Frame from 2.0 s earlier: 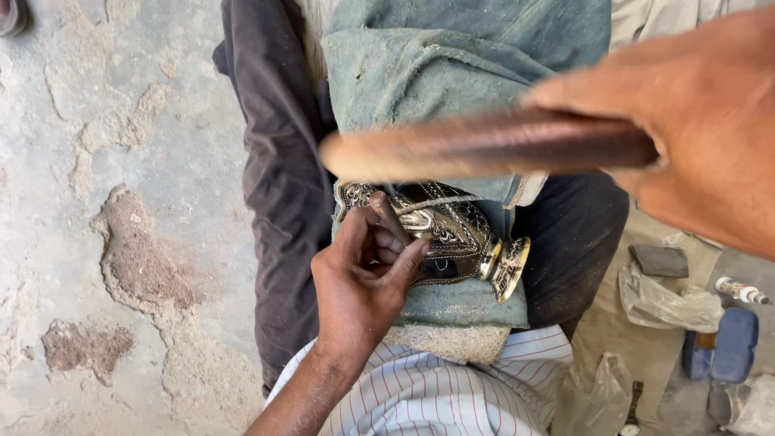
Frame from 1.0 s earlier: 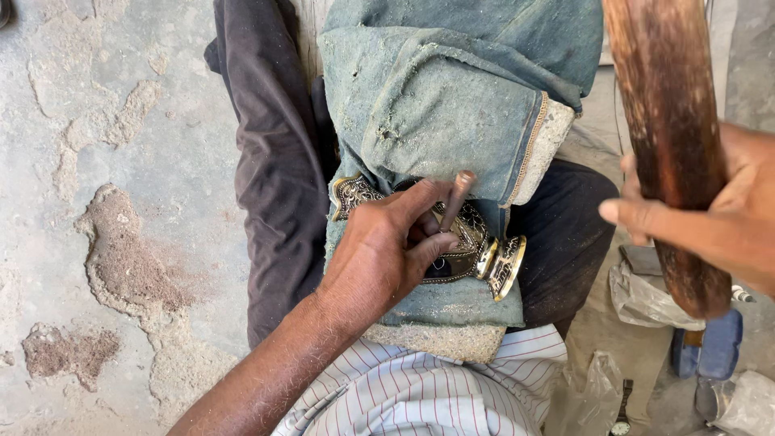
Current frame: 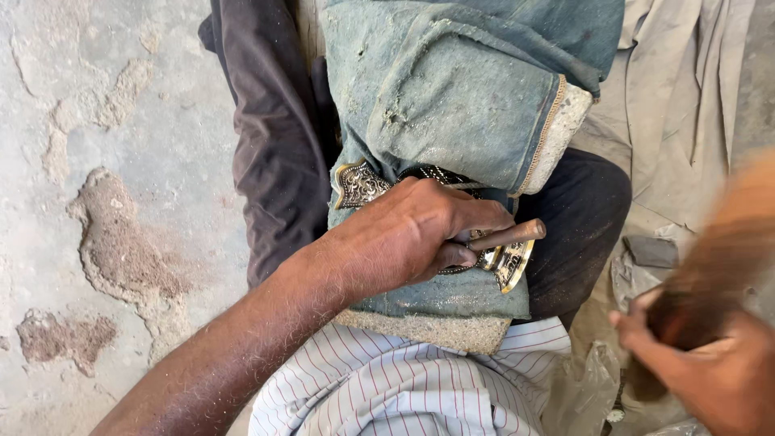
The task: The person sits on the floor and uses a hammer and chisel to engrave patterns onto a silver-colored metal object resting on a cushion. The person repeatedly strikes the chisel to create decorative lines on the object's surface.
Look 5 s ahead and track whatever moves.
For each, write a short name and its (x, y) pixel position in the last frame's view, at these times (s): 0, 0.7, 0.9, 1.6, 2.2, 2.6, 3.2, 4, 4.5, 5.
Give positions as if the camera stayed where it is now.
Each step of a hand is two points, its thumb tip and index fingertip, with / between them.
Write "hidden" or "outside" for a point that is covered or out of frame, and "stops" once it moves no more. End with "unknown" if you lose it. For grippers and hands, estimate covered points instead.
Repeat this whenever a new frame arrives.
wooden mallet stick: (714, 272) (713, 305) (754, 287) (624, 117) (631, 229) (623, 247) (751, 121) (511, 63) (513, 147) (536, 175)
metal chisel: (503, 237) (457, 214) (436, 214) (461, 211) (498, 230) (498, 235) (428, 204) (394, 224) (398, 233) (402, 242)
left hand: (482, 266)/(514, 225) (467, 250)/(468, 209) (458, 249)/(429, 229) (468, 253)/(462, 198) (485, 265)/(499, 216) (480, 269)/(495, 223) (446, 246)/(431, 196) (431, 239)/(398, 244) (434, 247)/(403, 252) (434, 249)/(403, 252)
right hand: (616, 331)/(626, 315) (612, 328)/(626, 319) (657, 301)/(678, 279) (657, 195)/(650, 156) (646, 278)/(646, 238) (647, 282)/(660, 251) (689, 251)/(716, 205) (574, 124)/(535, 89) (621, 146)/(547, 91) (680, 192)/(597, 94)

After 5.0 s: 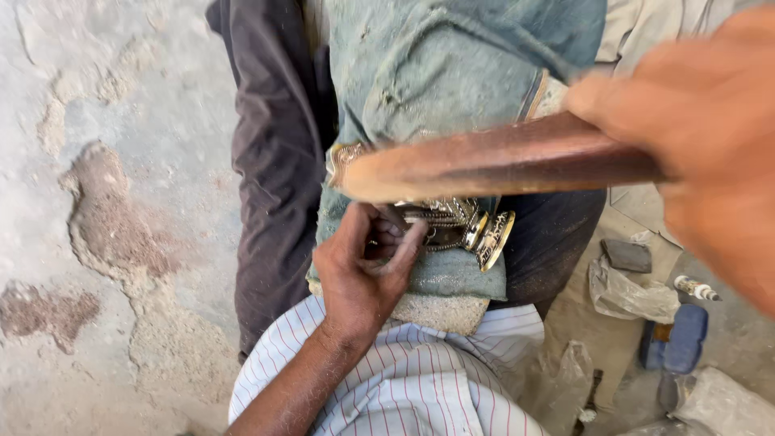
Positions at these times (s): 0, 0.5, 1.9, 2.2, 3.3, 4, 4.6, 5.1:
wooden mallet stick: (521, 157) (755, 77) (648, 265) (663, 261) (609, 242) (636, 246) (590, 291) (607, 343)
metal chisel: (392, 217) (425, 169) (517, 185) (525, 193) (517, 213) (509, 220) (502, 243) (493, 260)
left hand: (422, 226)/(393, 227) (437, 209)/(423, 163) (498, 223)/(515, 183) (502, 223)/(531, 182) (497, 221)/(525, 201) (481, 239)/(512, 219) (470, 259)/(517, 230) (467, 259)/(506, 254)
right hand: (650, 177)/(578, 82) (657, 136)/(676, 131) (607, 285)/(623, 259) (581, 292)/(607, 263) (608, 284)/(617, 254) (591, 281)/(608, 252) (581, 315)/(599, 308) (537, 360)/(558, 348)

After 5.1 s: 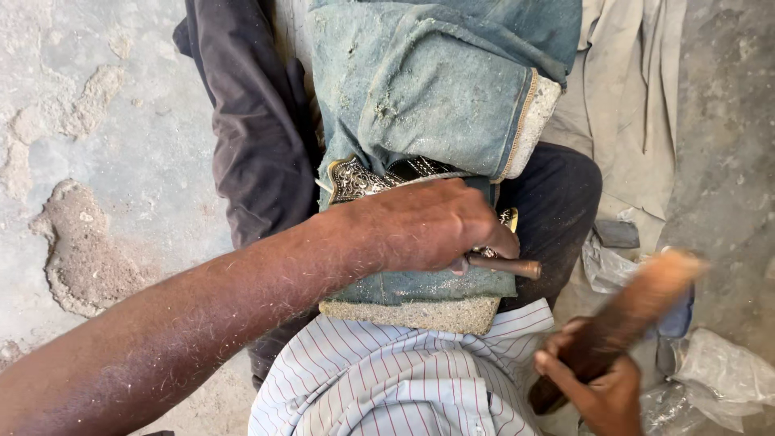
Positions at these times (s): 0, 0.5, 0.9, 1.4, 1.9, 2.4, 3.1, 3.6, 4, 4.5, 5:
wooden mallet stick: (615, 329) (558, 338) (562, 338) (630, 363) (568, 311) (568, 290) (635, 308) (561, 319) (654, 283) (650, 136) (667, 95)
metal chisel: (501, 265) (500, 280) (489, 281) (485, 277) (474, 266) (465, 253) (493, 249) (484, 264) (480, 232) (447, 198) (413, 202)
left hand: (475, 267)/(513, 258) (466, 277)/(499, 275) (461, 284)/(503, 284) (447, 285)/(493, 278) (437, 281)/(490, 266) (432, 275)/(484, 248) (462, 268)/(514, 241) (453, 278)/(510, 259) (458, 260)/(495, 225) (448, 233)/(452, 194) (432, 230)/(406, 217)
right hand: (549, 355)/(568, 340) (534, 356)/(555, 348) (533, 353)/(554, 347) (536, 349)/(554, 349) (547, 329)/(573, 316) (556, 320)/(580, 304) (542, 339)/(566, 323) (539, 347)/(558, 335) (563, 312)/(584, 302) (602, 243)/(614, 189) (622, 191)/(636, 176)

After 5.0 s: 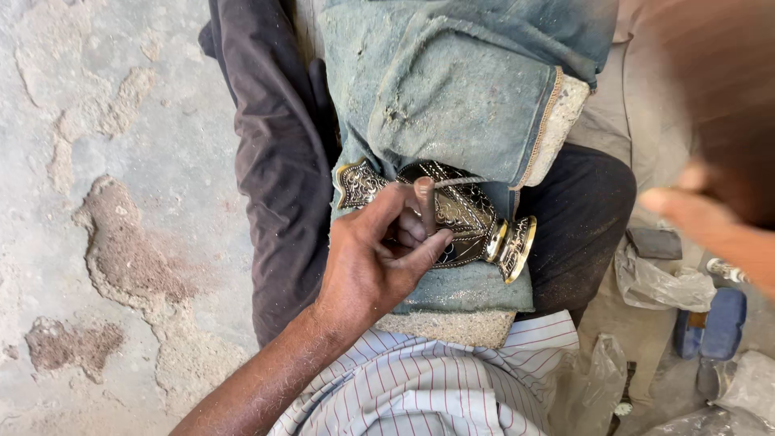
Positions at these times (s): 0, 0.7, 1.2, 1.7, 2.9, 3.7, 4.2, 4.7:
wooden mallet stick: (727, 91) (609, 177) (657, 193) (698, 58) (625, 204) (604, 307) (626, 298) (730, 240)
metal chisel: (426, 208) (442, 210) (450, 219) (383, 205) (465, 209) (502, 248) (495, 244) (478, 213)
left hand: (445, 238)/(417, 224) (455, 247)/(449, 198) (456, 249)/(456, 213) (419, 224)/(393, 214) (466, 246)/(469, 194) (474, 270)/(527, 239) (480, 260)/(520, 236) (463, 247)/(484, 192)
right hand: (665, 200)/(683, 182) (641, 218)/(637, 153) (664, 264)/(682, 252) (643, 158)/(638, 99) (654, 246)/(668, 203) (565, 367)/(588, 342) (585, 349)/(604, 334) (631, 288)/(656, 237)

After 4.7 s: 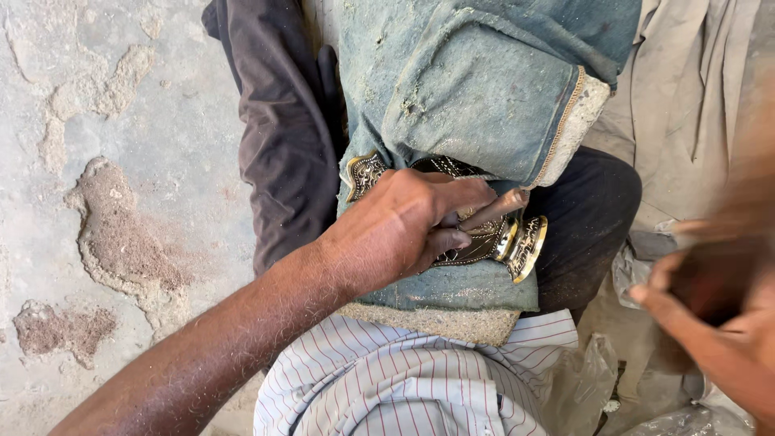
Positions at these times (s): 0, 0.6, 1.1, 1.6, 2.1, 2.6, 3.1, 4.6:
wooden mallet stick: (733, 248) (695, 74) (530, 80) (743, 288) (630, 219) (567, 117) (495, 65) (628, 57)
metal chisel: (489, 213) (442, 190) (407, 202) (461, 191) (474, 209) (411, 190) (377, 206) (393, 183)
left hand: (472, 247)/(497, 193) (449, 229)/(436, 189) (434, 227)/(406, 221) (457, 231)/(459, 182) (460, 239)/(484, 193) (431, 225)/(409, 195) (414, 219)/(385, 207) (430, 212)/(408, 199)
right hand: (632, 292)/(659, 242) (630, 188)/(625, 138) (611, 157)/(561, 110) (680, 251)/(691, 222) (663, 282)/(663, 225) (633, 166)/(605, 124) (616, 119)/(557, 80) (653, 135)/(622, 88)

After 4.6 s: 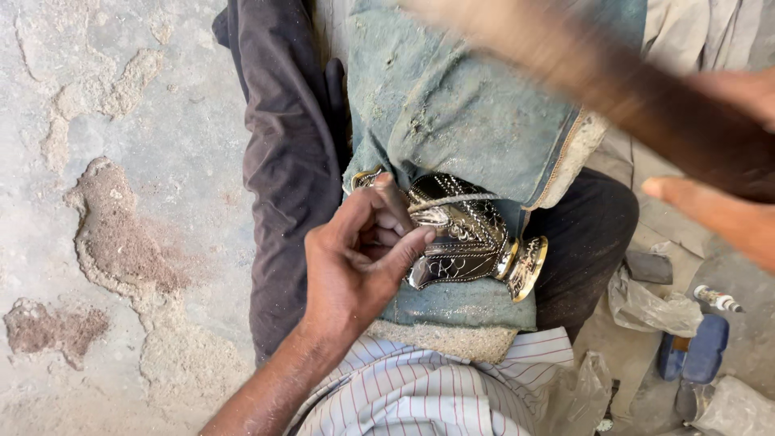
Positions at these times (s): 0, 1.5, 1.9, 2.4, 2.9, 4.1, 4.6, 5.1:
wooden mallet stick: (630, 91) (505, 109) (619, 60) (619, 107) (751, 290) (661, 117) (719, 44) (583, 95)
metal chisel: (396, 203) (392, 215) (387, 208) (434, 209) (425, 201) (457, 209) (414, 210) (374, 211)
left hand: (431, 234)/(410, 221) (417, 241)/(394, 217) (420, 235)/(392, 223) (443, 255)/(435, 205) (445, 238)/(417, 217) (460, 246)/(457, 208) (443, 238)/(409, 236) (418, 229)/(393, 223)
right hand: (653, 168)/(623, 120) (582, 151)/(558, 121) (524, 124)/(553, 61) (623, 210)/(641, 172) (672, 244)/(706, 226) (648, 222)/(669, 188) (613, 149)/(620, 93) (655, 156)/(676, 98)

